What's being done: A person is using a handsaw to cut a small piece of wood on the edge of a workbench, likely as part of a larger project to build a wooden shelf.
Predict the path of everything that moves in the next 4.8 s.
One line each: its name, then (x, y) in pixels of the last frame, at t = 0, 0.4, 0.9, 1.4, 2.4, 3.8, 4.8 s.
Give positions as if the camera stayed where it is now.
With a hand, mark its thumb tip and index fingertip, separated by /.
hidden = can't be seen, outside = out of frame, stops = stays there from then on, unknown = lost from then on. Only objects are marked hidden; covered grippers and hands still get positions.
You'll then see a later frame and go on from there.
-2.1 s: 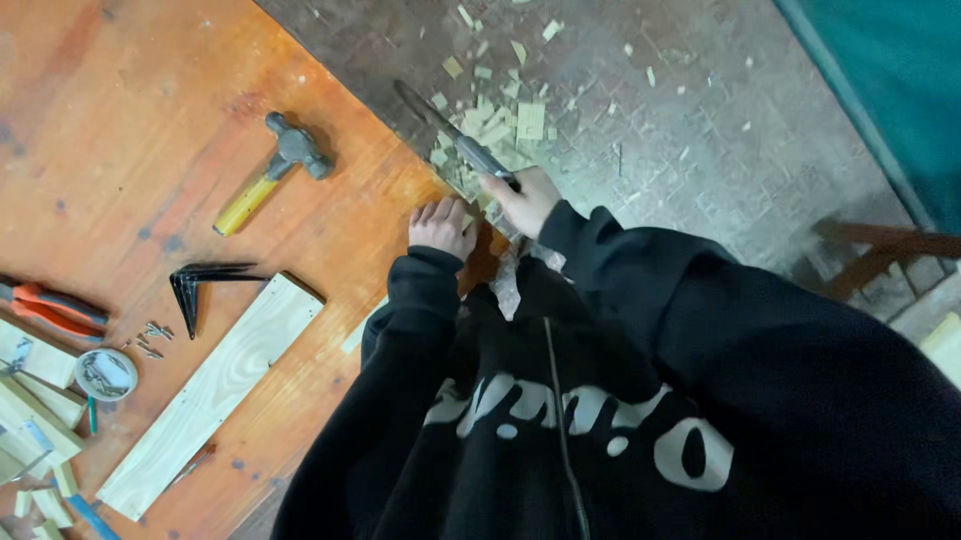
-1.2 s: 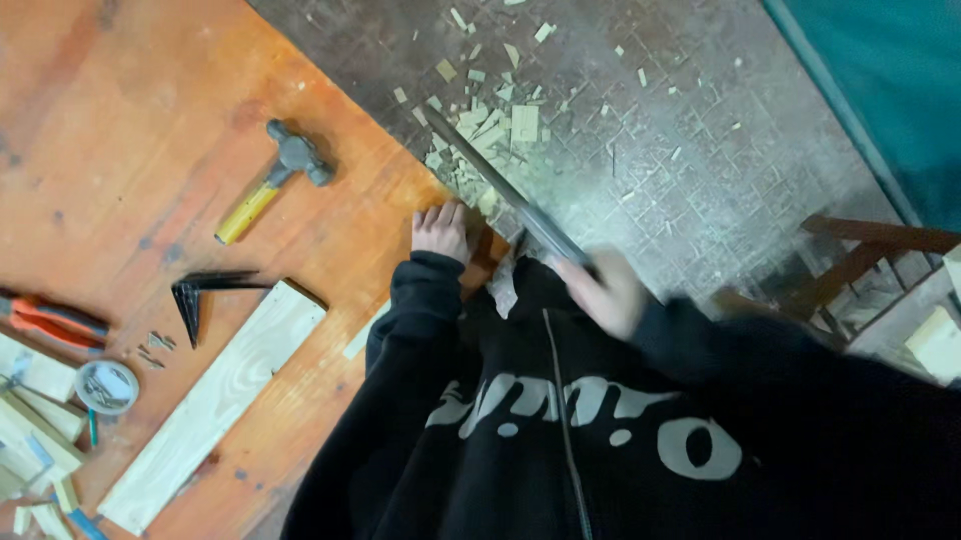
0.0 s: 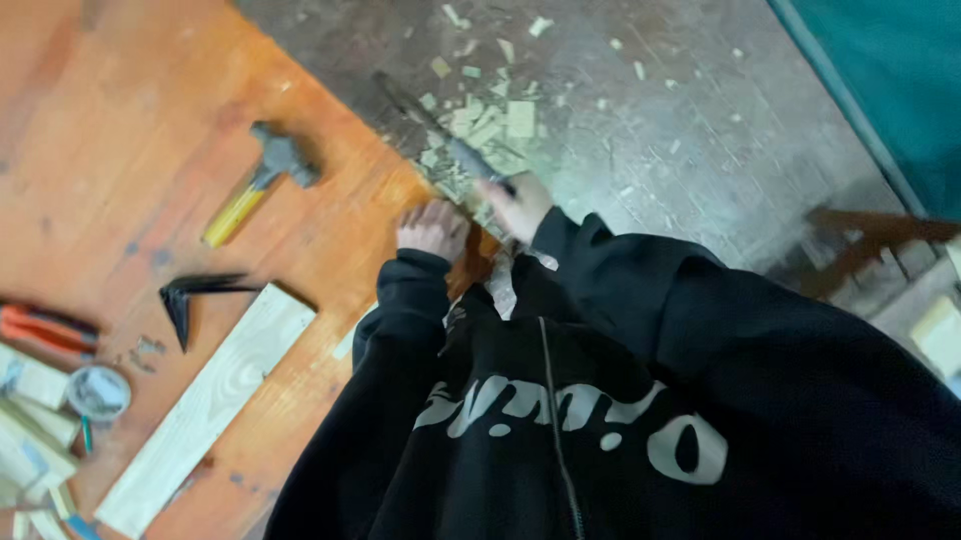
grey hacksaw: (453, 145) (516, 206) (565, 259) (503, 196) (517, 208) (551, 228) (512, 213)
right hand: (478, 182)/(501, 222) (566, 258)/(599, 316) (622, 322)/(644, 386) (534, 257)/(564, 304) (554, 243)/(576, 304) (596, 276)/(628, 357) (536, 256)/(553, 296)

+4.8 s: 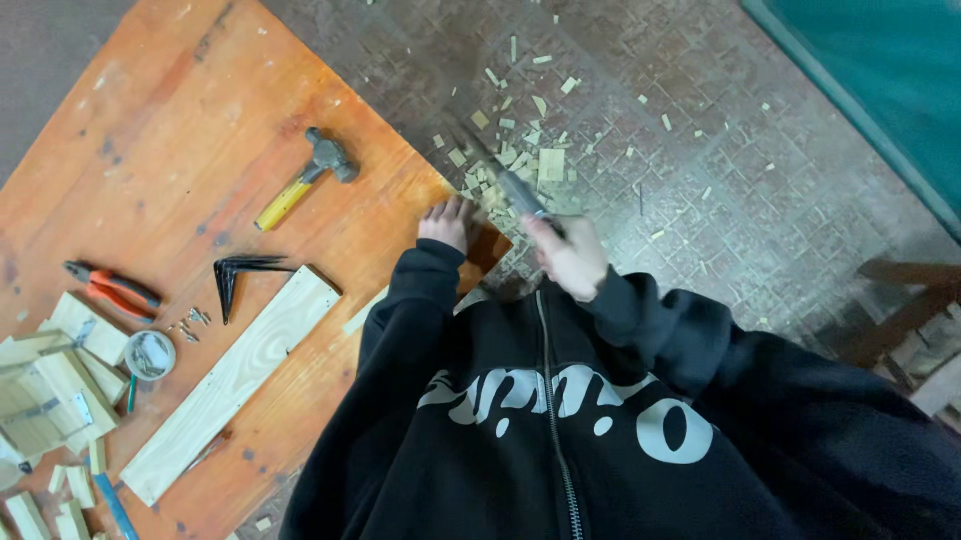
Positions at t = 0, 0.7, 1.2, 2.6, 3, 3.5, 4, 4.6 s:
grey hacksaw: (503, 175) (561, 142) (598, 154) (479, 187) (484, 184) (475, 164) (488, 162) (514, 198)
left hand: (472, 215)/(469, 208) (469, 206)/(455, 205) (459, 207)/(443, 197) (482, 219)/(466, 208) (480, 217)/(465, 203) (479, 214)/(463, 203) (481, 232)/(474, 210) (481, 214)/(469, 205)
right hand: (525, 216)/(542, 255) (595, 196)/(611, 248) (624, 206)/(631, 247) (504, 235)/(528, 276) (508, 254)/(515, 258) (492, 224)/(515, 245) (514, 203)/(510, 246) (558, 253)/(568, 301)

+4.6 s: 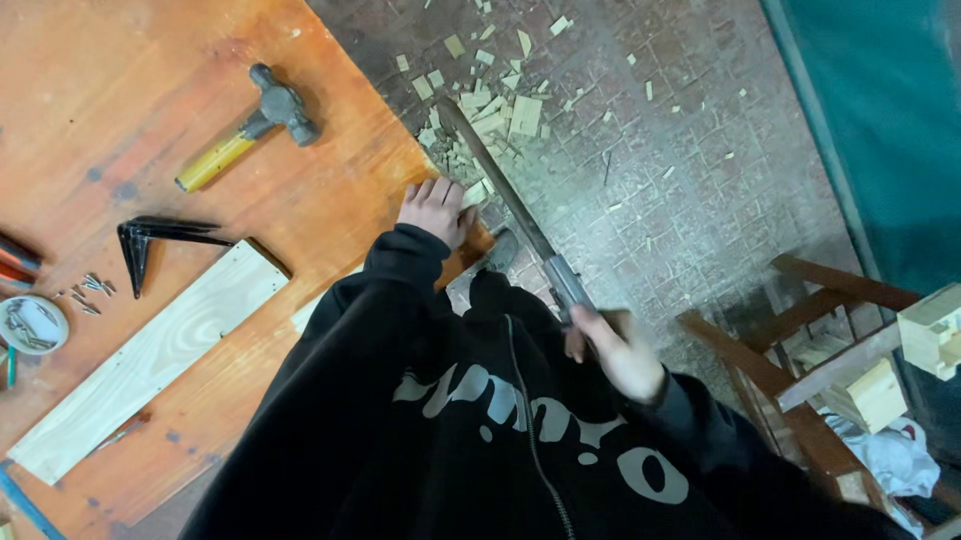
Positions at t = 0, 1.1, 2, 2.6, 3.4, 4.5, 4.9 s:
grey hacksaw: (526, 225) (527, 230) (480, 148) (467, 172) (537, 247) (537, 253) (489, 177)
left hand: (470, 208)/(458, 196) (473, 207)/(456, 197) (461, 208)/(453, 195) (452, 215)/(447, 195) (472, 200)/(456, 193) (468, 200)/(455, 191) (461, 200)/(456, 187)
right hand: (568, 300)/(570, 352) (572, 320)/(569, 359) (520, 231)/(525, 280) (520, 250)/(523, 285) (594, 331)/(590, 369) (587, 341)/(587, 364) (543, 275)/(542, 310)

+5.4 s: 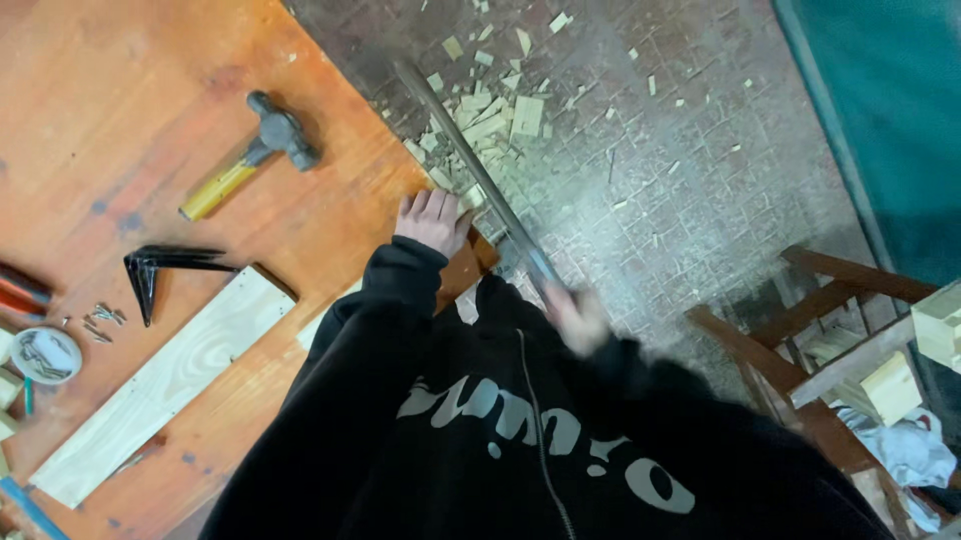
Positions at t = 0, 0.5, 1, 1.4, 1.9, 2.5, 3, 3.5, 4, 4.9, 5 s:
grey hacksaw: (486, 183) (471, 162) (542, 223) (551, 255) (491, 234) (482, 233) (468, 233) (486, 224) (477, 211) (499, 227) (500, 224)
thin pale wood strip: (317, 326) (314, 323) (454, 180) (312, 336) (299, 328) (341, 339) (335, 337) (471, 214) (310, 351) (485, 239) (486, 240)
left hand: (464, 209)/(454, 199) (465, 209)/(455, 200) (456, 194)/(443, 184) (464, 204)/(450, 191) (477, 222)/(458, 209) (456, 227)/(441, 219) (474, 231)/(451, 210) (476, 226)/(459, 207) (473, 222)/(457, 207) (489, 266)/(480, 225) (489, 259)/(481, 223)
right hand: (549, 284)/(550, 316) (537, 264)/(542, 293) (618, 303)/(640, 365) (600, 355)/(607, 376) (503, 298)/(508, 314) (496, 298)/(517, 318) (489, 302)/(515, 324) (510, 286)/(529, 302) (485, 279)/(511, 291) (512, 288)/(540, 309) (511, 285)/(541, 307)

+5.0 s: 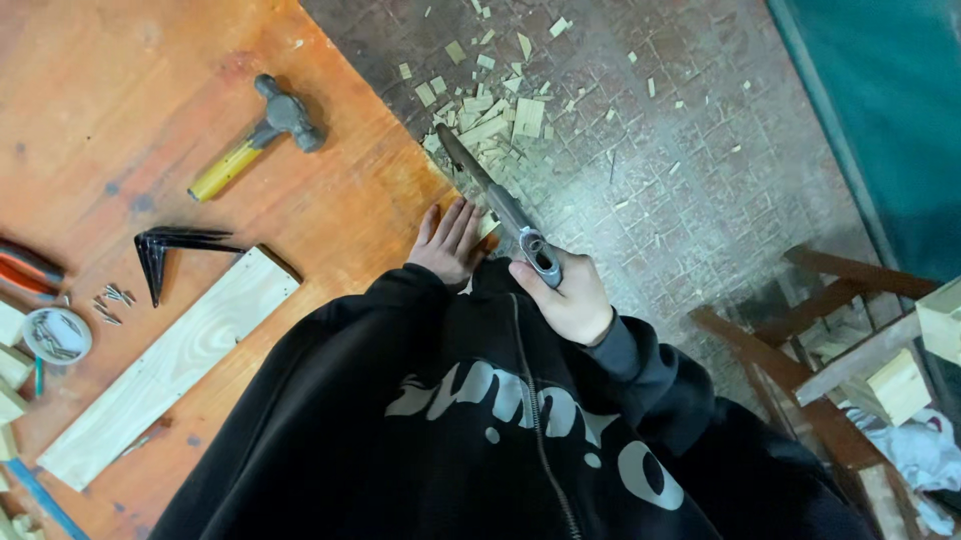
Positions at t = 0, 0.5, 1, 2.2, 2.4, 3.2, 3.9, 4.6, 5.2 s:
grey hacksaw: (499, 201) (497, 202) (512, 220) (517, 234) (483, 189) (474, 176) (496, 194) (525, 223) (545, 247)
left hand: (489, 246)/(481, 209) (476, 237)/(475, 213) stops
right hand: (509, 260)/(539, 282) (515, 277)/(541, 299) (525, 300)/(545, 319) (540, 310)/(549, 321) (485, 245)/(502, 258) (480, 226)/(494, 238) (513, 256)/(533, 289) (549, 313)/(564, 335) (571, 325)/(580, 340)

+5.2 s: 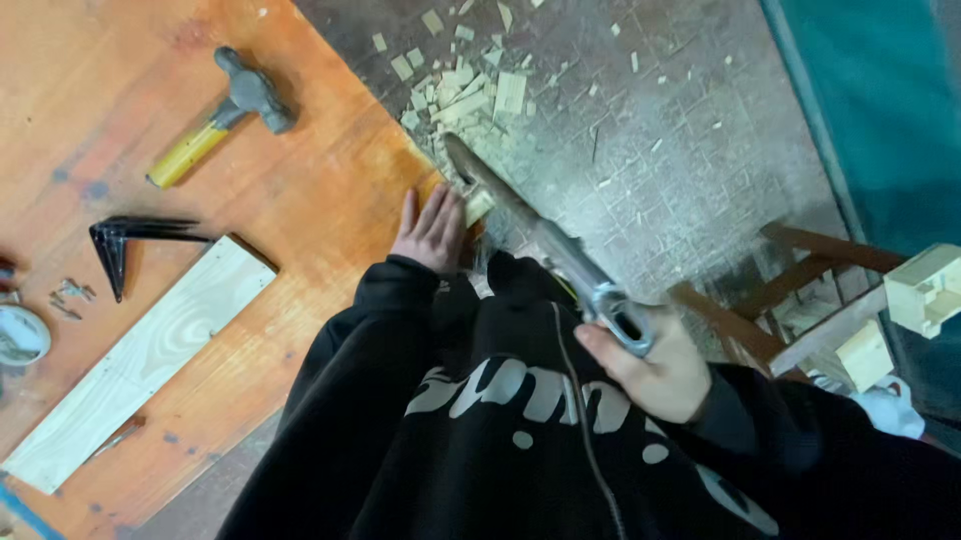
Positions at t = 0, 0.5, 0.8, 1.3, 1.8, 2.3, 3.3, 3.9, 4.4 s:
grey hacksaw: (547, 237) (464, 146) (550, 230) (455, 140) (479, 158) (481, 165) (448, 136) (480, 142) (557, 149)
thin pale wood strip: (476, 208) (474, 208) (475, 201) (477, 205) (480, 209) (472, 198) (467, 194) (326, 329) (332, 338)
right hand: (575, 319)/(583, 335) (472, 194)/(484, 207) (579, 317)/(591, 316) (469, 196)/(479, 201) (489, 218)/(502, 233) (493, 238)/(505, 235) (473, 201)/(488, 215) (492, 190)/(502, 214) (588, 243)/(605, 278)

